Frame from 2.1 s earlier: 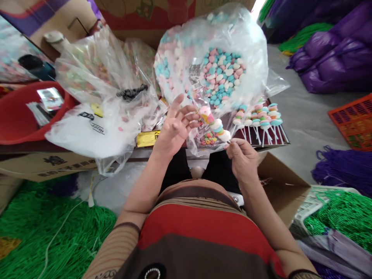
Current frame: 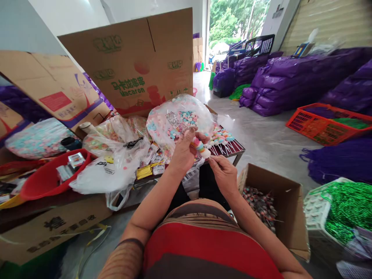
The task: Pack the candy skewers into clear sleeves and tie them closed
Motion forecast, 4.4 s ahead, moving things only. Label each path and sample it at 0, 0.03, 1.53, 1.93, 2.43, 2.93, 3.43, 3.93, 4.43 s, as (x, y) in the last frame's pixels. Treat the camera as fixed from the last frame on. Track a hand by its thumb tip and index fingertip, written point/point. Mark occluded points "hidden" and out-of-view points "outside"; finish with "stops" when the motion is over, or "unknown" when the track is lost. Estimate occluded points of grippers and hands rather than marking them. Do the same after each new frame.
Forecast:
pastel candy skewer with pink tip: (199, 145) (198, 145) (174, 150) (168, 149) (175, 138) (176, 139) (170, 140) (172, 143) (196, 148)
clear printed candy sleeve: (183, 129) (182, 129) (169, 147) (166, 147) (176, 139) (176, 139) (171, 141) (172, 142) (196, 148)
left hand: (196, 127)/(197, 130) (197, 128)/(198, 131) (165, 131)/(169, 141) (169, 135)/(170, 145) (173, 148)/(179, 149) (183, 149)/(180, 155) (172, 139)/(179, 138) (180, 147)/(184, 154) (194, 156)/(193, 158)
right hand: (207, 159)/(205, 159) (207, 158)/(204, 159) (187, 162)/(188, 165) (179, 159)/(180, 164) (182, 153)/(184, 160) (183, 153)/(185, 159) (183, 156)/(184, 162) (185, 155)/(187, 160) (188, 147)/(191, 147)

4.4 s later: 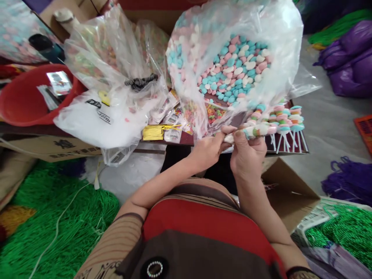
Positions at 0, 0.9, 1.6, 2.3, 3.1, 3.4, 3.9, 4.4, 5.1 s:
pastel candy skewer with pink tip: (247, 133) (152, 98) (157, 102) (189, 104) (188, 104) (187, 105) (187, 106) (194, 107) (197, 129)
clear printed candy sleeve: (247, 133) (152, 98) (157, 102) (189, 104) (188, 104) (188, 104) (187, 105) (194, 107) (196, 126)
gold twist tie: hidden (172, 127) (174, 114) (181, 120) (185, 124) (186, 123) (184, 122) (184, 123) (194, 119)
left hand: (234, 143)/(228, 142) (155, 111)/(158, 123) (161, 113)/(164, 124) (184, 118)/(182, 130) (183, 116)/(186, 131) unknown
right hand: (238, 130)/(240, 128) (178, 125)/(175, 128) (176, 117)/(181, 119) (182, 122)/(186, 126) (186, 121)/(188, 123) (189, 122)/(187, 127) (186, 124)/(185, 123) (185, 124)/(188, 128) (198, 109)/(201, 112)

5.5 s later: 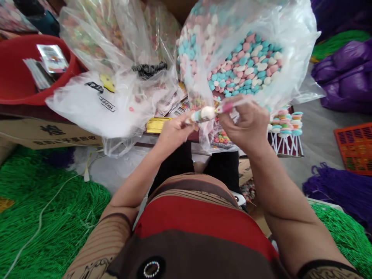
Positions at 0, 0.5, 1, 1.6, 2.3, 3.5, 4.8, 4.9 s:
pastel candy skewer with pink tip: (199, 116) (201, 112) (211, 138) (273, 185) hidden hidden hidden hidden
clear printed candy sleeve: (203, 115) (204, 111) (212, 136) (277, 186) hidden hidden hidden hidden
gold twist tie: (217, 111) (215, 110) (216, 135) (295, 193) hidden hidden hidden hidden
left hand: (201, 126)/(202, 117) (218, 136)/(226, 143) (209, 155)/(217, 156) (212, 148)/(220, 148) (181, 109)/(180, 111) (181, 106)/(184, 108) (218, 124)/(203, 133) (220, 127)/(203, 135)
right hand: (212, 112)/(213, 114) (215, 112)/(214, 117) (215, 134)/(215, 136) (296, 193)/(289, 193) (232, 147)/(226, 147) (233, 147)/(228, 148) (232, 126)/(228, 137) (229, 127)/(225, 133)

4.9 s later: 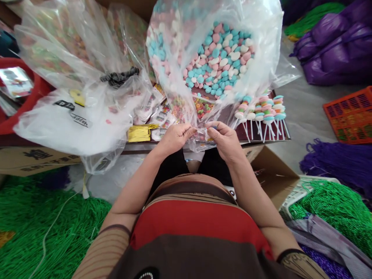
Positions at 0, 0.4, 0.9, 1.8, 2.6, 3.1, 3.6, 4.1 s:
pastel candy skewer with blue tip: (243, 108) (243, 108) (243, 108) (246, 108) (225, 131) (232, 132) (255, 128) (230, 132)
clear printed candy sleeve: (198, 133) (201, 135) (207, 132) (186, 116) (194, 130) (196, 135) (194, 132) (196, 131)
right hand: (207, 126)/(207, 131) (208, 122)/(215, 138) (222, 122)/(222, 142) (243, 118)/(238, 125) (244, 138)/(239, 138) (252, 135)/(251, 134) (268, 134)/(266, 135) (253, 139)/(250, 139)

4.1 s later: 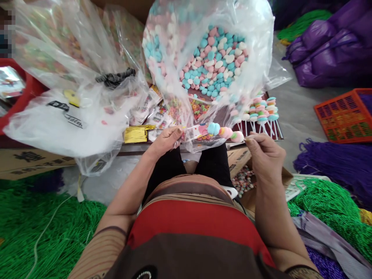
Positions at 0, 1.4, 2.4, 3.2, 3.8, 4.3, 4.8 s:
pastel candy skewer with blue tip: (226, 133) (215, 109) (230, 101) (212, 132) (214, 136) (215, 134) (206, 139)
clear printed candy sleeve: (192, 132) (198, 141) (190, 131) (183, 131) (188, 135) (189, 135) (187, 144)
gold twist tie: (181, 128) (178, 130) (179, 129) (173, 130) (180, 129) (180, 131) (176, 130)
left hand: (182, 128)/(180, 140) (191, 135)/(182, 143) (182, 129)/(177, 140) (175, 129)/(173, 140) (180, 132)/(176, 142) (186, 133)/(183, 140) (187, 146)/(186, 151)
right hand: (247, 139)/(245, 140) (207, 137)/(210, 138) (225, 121)/(216, 138) (234, 140)/(229, 137) (239, 135)/(236, 136) (239, 133)/(234, 135) (234, 134)/(228, 136)

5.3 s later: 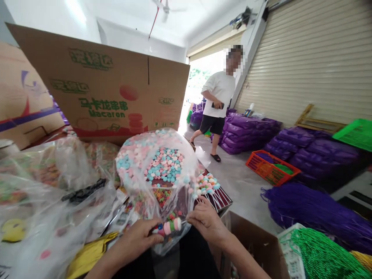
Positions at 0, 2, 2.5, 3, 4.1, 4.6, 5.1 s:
pastel candy skewer with blue tip: (169, 228) hidden hidden (156, 207) (154, 203) (153, 213) (158, 211)
clear printed candy sleeve: (155, 230) hidden hidden (151, 213) hidden (128, 201) (142, 195)

